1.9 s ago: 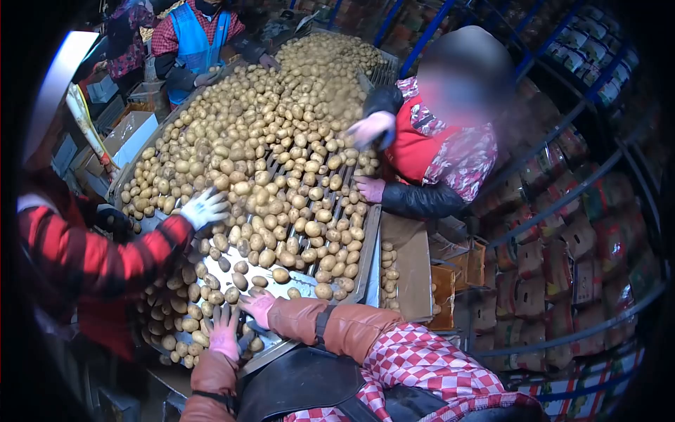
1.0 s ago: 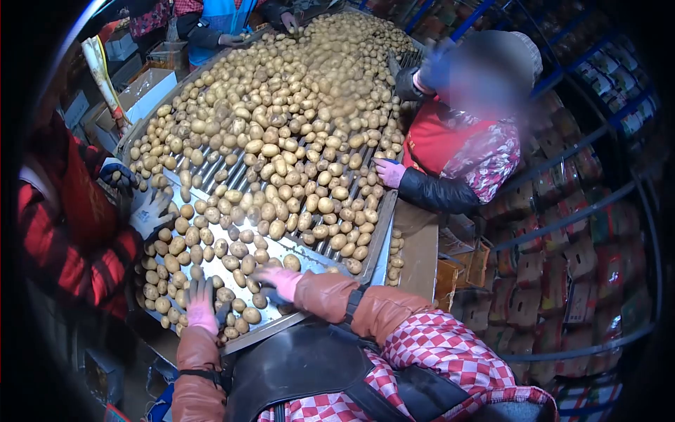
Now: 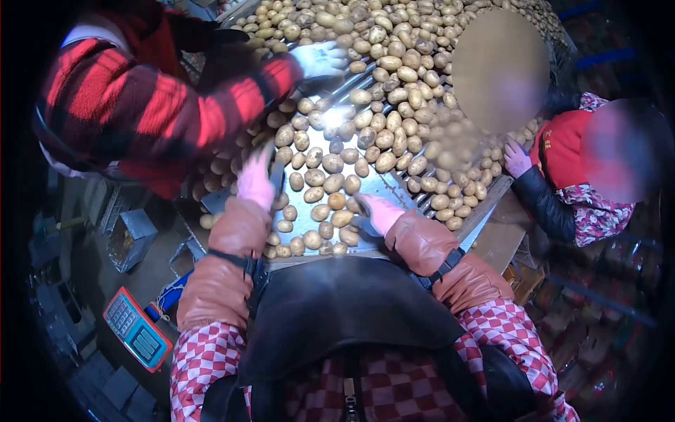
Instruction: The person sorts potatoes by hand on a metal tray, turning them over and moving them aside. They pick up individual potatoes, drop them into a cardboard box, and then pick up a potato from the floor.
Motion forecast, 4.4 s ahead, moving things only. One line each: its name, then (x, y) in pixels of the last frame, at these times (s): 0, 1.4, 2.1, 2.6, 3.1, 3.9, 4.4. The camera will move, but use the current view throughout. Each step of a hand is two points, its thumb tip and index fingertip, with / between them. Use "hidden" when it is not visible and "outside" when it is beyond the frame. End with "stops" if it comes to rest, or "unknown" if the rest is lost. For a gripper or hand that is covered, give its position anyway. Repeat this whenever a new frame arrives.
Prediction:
left hand: (284, 168)/(272, 144) (319, 220)/(329, 195) (295, 230)/(296, 202) (291, 236)/(288, 207) (330, 241)/(343, 216) (285, 199)/(275, 175) (292, 253)/(293, 230)
right hand: (359, 215)/(357, 198) (457, 220)/(448, 216) (456, 233)/(460, 218) (379, 186)/(392, 179) (445, 203)/(441, 196) (479, 242)/(483, 237) (369, 202)/(360, 185)

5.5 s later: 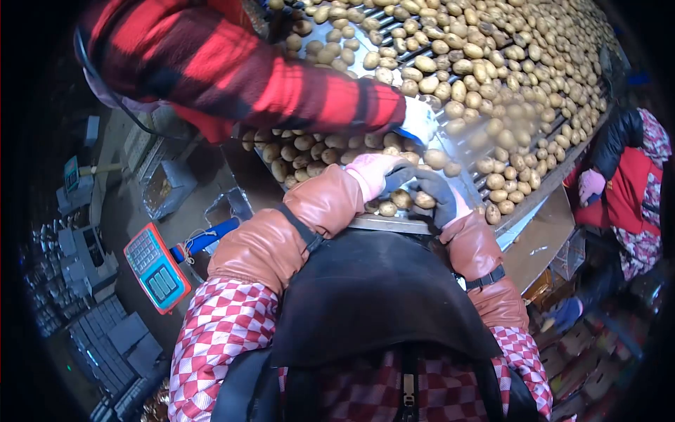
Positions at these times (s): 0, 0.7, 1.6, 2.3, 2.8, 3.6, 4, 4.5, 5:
small yellow potato: hidden hidden hidden hidden hidden hidden hidden (429, 192) (447, 206)
left hand: (407, 171)/(407, 165) (357, 158)/(362, 139) (312, 183)/(320, 160) (287, 144)/(292, 131) (362, 112)/(356, 104) (337, 174)/(339, 157) (396, 142)/(404, 130) (401, 135)/(400, 131) (345, 108)/(334, 90)
right hand: (427, 192)/(421, 174) (462, 189)/(464, 174) (446, 174)/(451, 162) (397, 120)/(404, 94) (410, 117)/(395, 117) (457, 166)/(448, 163) (423, 206)/(421, 198) (428, 172)/(420, 167) (449, 193)/(438, 182)

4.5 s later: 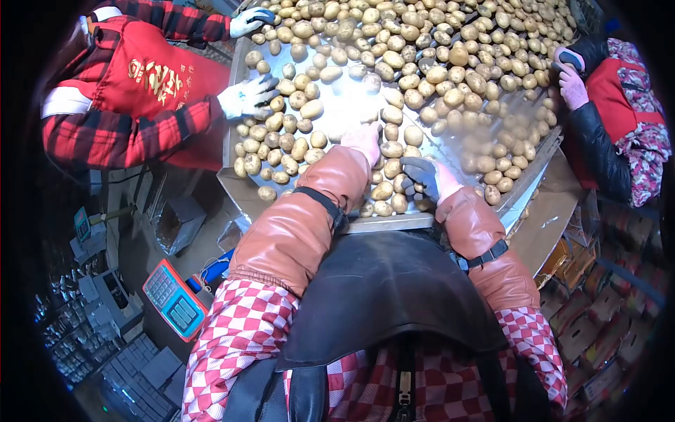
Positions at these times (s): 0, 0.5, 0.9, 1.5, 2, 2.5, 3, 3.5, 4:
small yellow potato: (418, 187) (438, 197) (513, 294) hidden hidden hidden hidden hidden hidden
left hand: (381, 136)/(380, 131) (321, 121)/(307, 106) (344, 175)/(334, 139) (369, 176)/(370, 140) (352, 190)/(342, 157) (379, 203)/(379, 162) (328, 176)/(312, 149) (339, 183)/(328, 150) (313, 192)/(302, 167)
right hand: (412, 168)/(405, 163) (437, 184)/(425, 175) (520, 272)/(519, 261) (533, 245)/(527, 236) (482, 181)/(469, 177) (480, 183)/(467, 183) (483, 187)/(470, 183) (479, 180)/(468, 185) (480, 179)/(471, 180)

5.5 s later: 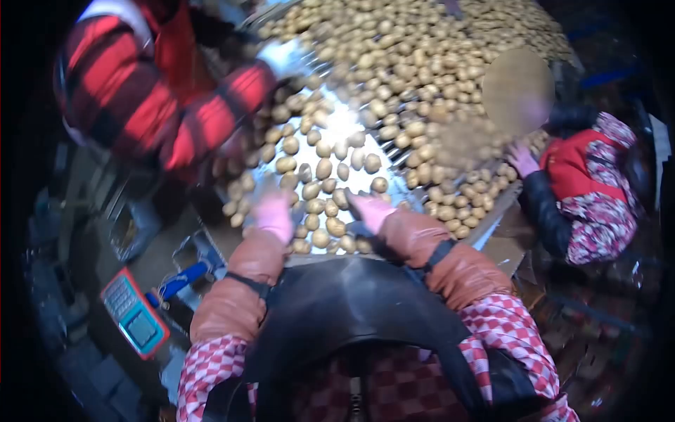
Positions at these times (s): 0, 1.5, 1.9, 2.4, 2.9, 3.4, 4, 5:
blemished round potato: hidden (357, 202) (371, 199) (419, 232) hidden hidden hidden hidden
pale oval potato: hidden hidden hidden hidden hidden (371, 232) (404, 219) (441, 227)
left hand: (290, 208)/(298, 189) (311, 128)/(299, 123) (276, 126)/(262, 116) (330, 204)/(334, 183) (252, 121)/(246, 120) (374, 227)/(374, 229) (202, 227)/(188, 210) (354, 213)/(360, 190)
right hand: (357, 221)/(350, 194) (363, 196)/(359, 184) (369, 181)/(354, 184) (419, 209)/(408, 198) (464, 247)/(469, 236) (366, 240)/(365, 213) (400, 228)/(396, 214) (459, 226)/(444, 210)

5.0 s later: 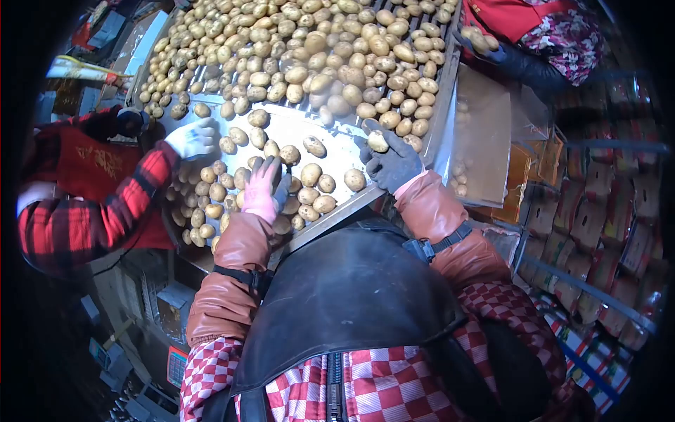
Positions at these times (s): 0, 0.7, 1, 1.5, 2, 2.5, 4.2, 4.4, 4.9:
left hand: (293, 183)/(284, 159) (263, 195)/(256, 176) (290, 199)/(288, 176) (281, 233)/(272, 212) (192, 199)/(190, 187) (202, 113)/(207, 111) (224, 215)/(212, 208) (181, 186)/(169, 179) (180, 154)/(178, 142)
right hand: (394, 127)/(371, 122) (497, 226)/(489, 223) (459, 189)/(448, 181) (336, 191)/(335, 170) (278, 135)/(258, 116) (281, 157)/(278, 153) (295, 100)/(293, 94) (325, 82)/(334, 67) (281, 151)/(277, 142)

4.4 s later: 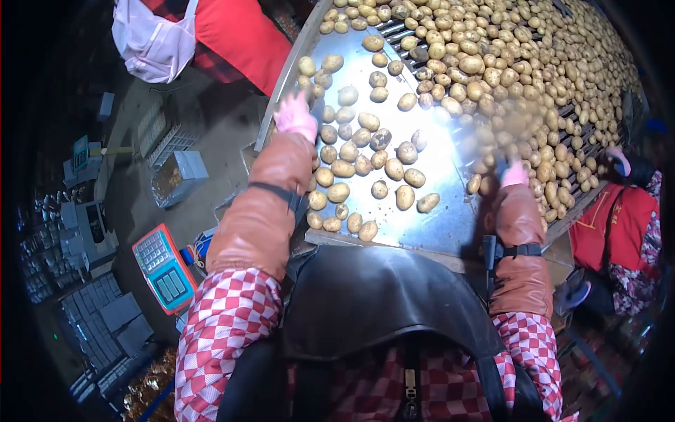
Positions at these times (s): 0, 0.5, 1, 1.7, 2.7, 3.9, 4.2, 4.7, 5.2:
long yellow potato: hidden hidden hidden hidden hidden (472, 225) (493, 253) (512, 248) hidden
left hand: (317, 108)/(309, 90) (348, 85)/(354, 72) (440, 150)/(443, 134) (399, 204)/(412, 189) (395, 205)/(393, 184) (468, 235)/(476, 220) (498, 249)/(493, 230) (404, 189)/(412, 173) (382, 171)/(384, 145)
right hand: (496, 156)/(508, 150) (437, 181)/(437, 167) (489, 182)/(469, 172) (477, 206)/(482, 192) (427, 181)/(435, 163) (588, 307)/(591, 299) (487, 263)/(501, 238) (529, 248)/(508, 231) (533, 335)/(534, 322)

